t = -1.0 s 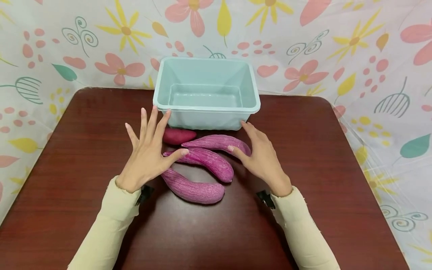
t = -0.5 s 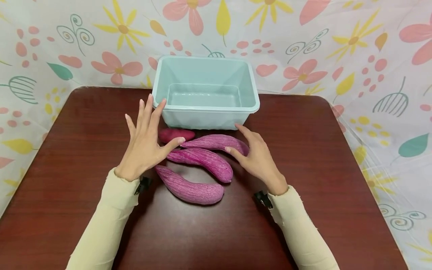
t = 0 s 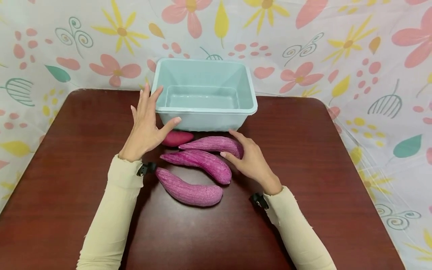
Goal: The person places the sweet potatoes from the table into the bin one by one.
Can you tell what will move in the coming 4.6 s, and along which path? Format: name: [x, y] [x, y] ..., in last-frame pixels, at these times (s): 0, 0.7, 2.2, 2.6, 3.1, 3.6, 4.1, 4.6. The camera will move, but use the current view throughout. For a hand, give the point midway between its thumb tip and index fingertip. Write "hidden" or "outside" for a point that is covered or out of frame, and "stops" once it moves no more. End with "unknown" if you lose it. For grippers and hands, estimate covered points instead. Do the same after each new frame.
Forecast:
purple striped sweet potato: [213, 143] [213, 143] [213, 139] [212, 137] [212, 135] [214, 127] [211, 122] [212, 118]
left hand: [177, 103] [179, 100] [175, 112] stops
right hand: [233, 143] [232, 146] [236, 140] [236, 138] [236, 136] [240, 130] [239, 126] [238, 122]

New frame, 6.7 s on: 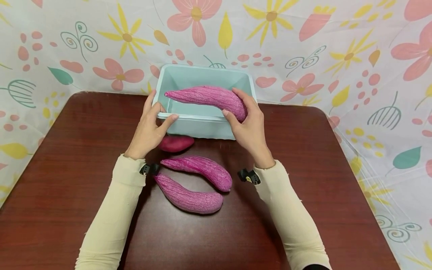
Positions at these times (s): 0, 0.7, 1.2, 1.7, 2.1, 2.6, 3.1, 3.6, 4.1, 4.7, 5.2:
purple striped sweet potato: [208, 95] [209, 88] [209, 83] [212, 107] stops
right hand: [235, 99] [235, 91] [235, 87] [237, 87] [236, 93] [232, 106] [228, 124] [222, 135] [213, 147] [205, 156] [203, 160]

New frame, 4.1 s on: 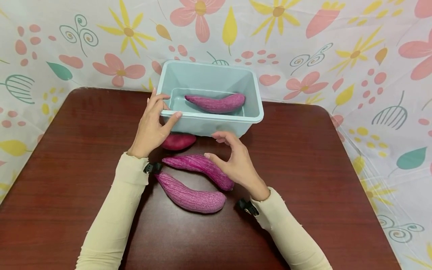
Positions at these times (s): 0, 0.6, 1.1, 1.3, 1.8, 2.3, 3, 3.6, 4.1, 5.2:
magenta striped sweet potato: [204, 164] [204, 164] [204, 164] [204, 164] [203, 163] [202, 163] [201, 163] [199, 161] [201, 155] [208, 139]
right hand: [216, 146] [208, 155] [206, 159] [206, 158] [205, 163] [205, 163] [204, 163] [203, 161] [206, 154] [219, 139]

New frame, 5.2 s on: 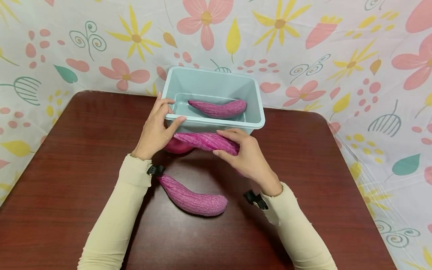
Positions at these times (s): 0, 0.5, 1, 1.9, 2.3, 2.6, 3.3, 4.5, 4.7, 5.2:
magenta striped sweet potato: [213, 143] [217, 132] [213, 122] [216, 96] [216, 91] [215, 86] [212, 90] [212, 115] stops
right hand: [222, 142] [226, 132] [223, 122] [225, 97] [225, 91] [225, 86] [222, 91] [219, 96] [219, 97] [224, 104]

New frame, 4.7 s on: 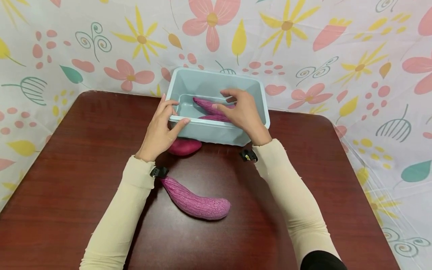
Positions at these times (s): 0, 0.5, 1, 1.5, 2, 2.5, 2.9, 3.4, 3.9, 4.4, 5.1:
right hand: [224, 99] [229, 107] [232, 120] [233, 138] [232, 156] [220, 174] [208, 192] [202, 203] [201, 204] [199, 206] [203, 200]

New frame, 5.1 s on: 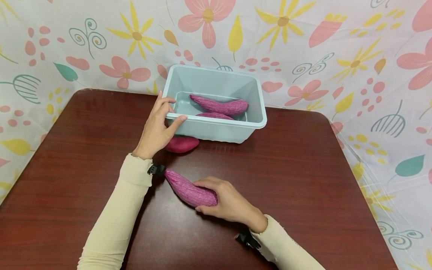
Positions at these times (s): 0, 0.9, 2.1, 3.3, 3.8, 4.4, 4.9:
pale purple sweet potato: [194, 194] [203, 178] [214, 155] [222, 122] [223, 117] [208, 101] [205, 92]
right hand: [201, 197] [212, 182] [225, 161] [231, 128] [231, 122] [216, 105] [208, 93]

